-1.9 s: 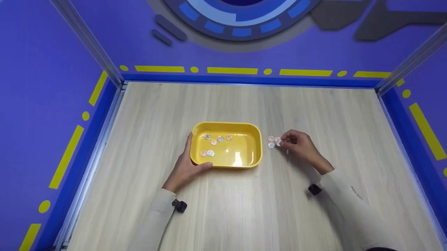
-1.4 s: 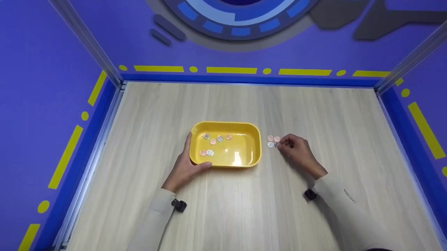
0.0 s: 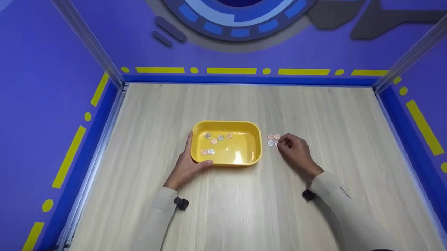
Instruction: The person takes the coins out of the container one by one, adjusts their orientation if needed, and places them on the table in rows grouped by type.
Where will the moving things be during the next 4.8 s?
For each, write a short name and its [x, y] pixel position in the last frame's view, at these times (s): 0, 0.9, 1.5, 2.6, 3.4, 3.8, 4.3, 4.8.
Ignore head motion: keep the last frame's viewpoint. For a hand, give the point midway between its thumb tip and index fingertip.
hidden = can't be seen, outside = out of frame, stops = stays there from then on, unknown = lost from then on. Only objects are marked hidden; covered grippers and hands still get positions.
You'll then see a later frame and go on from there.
right hand: [281, 146] [278, 142] [254, 129] [221, 134] [211, 133] [211, 145] [212, 153] [214, 153]

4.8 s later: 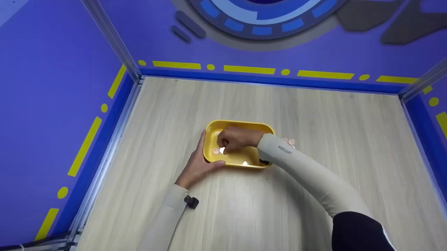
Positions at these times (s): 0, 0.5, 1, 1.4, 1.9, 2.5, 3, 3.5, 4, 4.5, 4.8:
silver coin: [222, 150] [225, 144] [243, 137] [261, 132] [286, 134] [300, 149] stops
right hand: [226, 153] [229, 146] [246, 141] [264, 136] [289, 139] [302, 152] [304, 153] [305, 153] [303, 148] [291, 141] [279, 136]

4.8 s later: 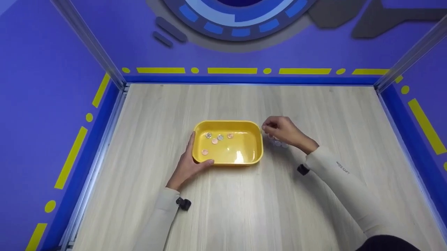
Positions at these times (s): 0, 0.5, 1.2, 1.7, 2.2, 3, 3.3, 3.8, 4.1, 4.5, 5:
copper coin: [205, 151] [205, 151] [205, 151] [205, 151] [205, 151] [205, 151] [205, 151] [209, 145] [216, 143] [229, 140] [242, 138]
right hand: [265, 132] [244, 125] [223, 127] [214, 134] [210, 145] [207, 154] [208, 154] [212, 147] [219, 144] [232, 143] [245, 141]

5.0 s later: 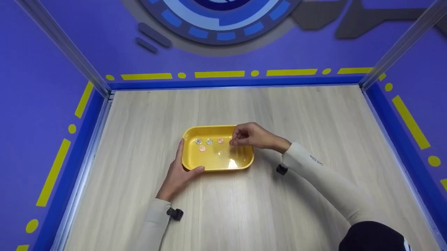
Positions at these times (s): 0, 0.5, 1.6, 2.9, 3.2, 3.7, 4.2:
copper coin: [232, 143] [246, 135] [275, 140] stops
right hand: [236, 145] [250, 139] [278, 143] [278, 143] [277, 144] [267, 137] [253, 133]

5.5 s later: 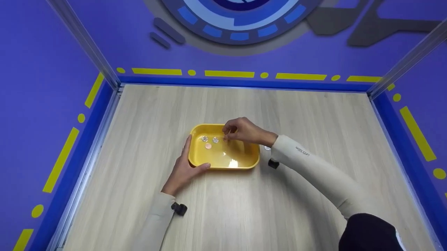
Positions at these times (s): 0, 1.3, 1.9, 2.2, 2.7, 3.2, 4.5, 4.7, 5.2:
copper coin: [208, 146] [208, 146] [208, 146] [208, 146] [205, 148] [206, 148] [239, 143] [245, 141] [261, 139]
right hand: [227, 138] [211, 143] [211, 148] [210, 149] [208, 150] [209, 150] [241, 146] [247, 144] [263, 141]

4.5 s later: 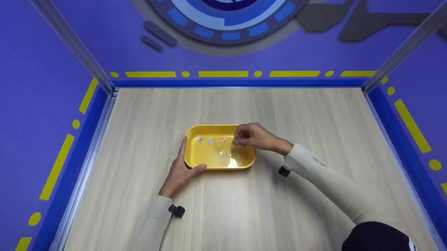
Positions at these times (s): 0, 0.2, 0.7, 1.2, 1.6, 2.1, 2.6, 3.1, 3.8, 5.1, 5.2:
copper coin: [235, 142] [240, 140] [256, 138] [276, 137] [282, 141] [284, 142] [284, 142] [284, 142] hidden hidden hidden
right hand: [237, 145] [242, 143] [259, 139] [277, 139] [284, 142] [286, 144] [287, 144] [286, 143] [278, 136] [234, 137] [232, 138]

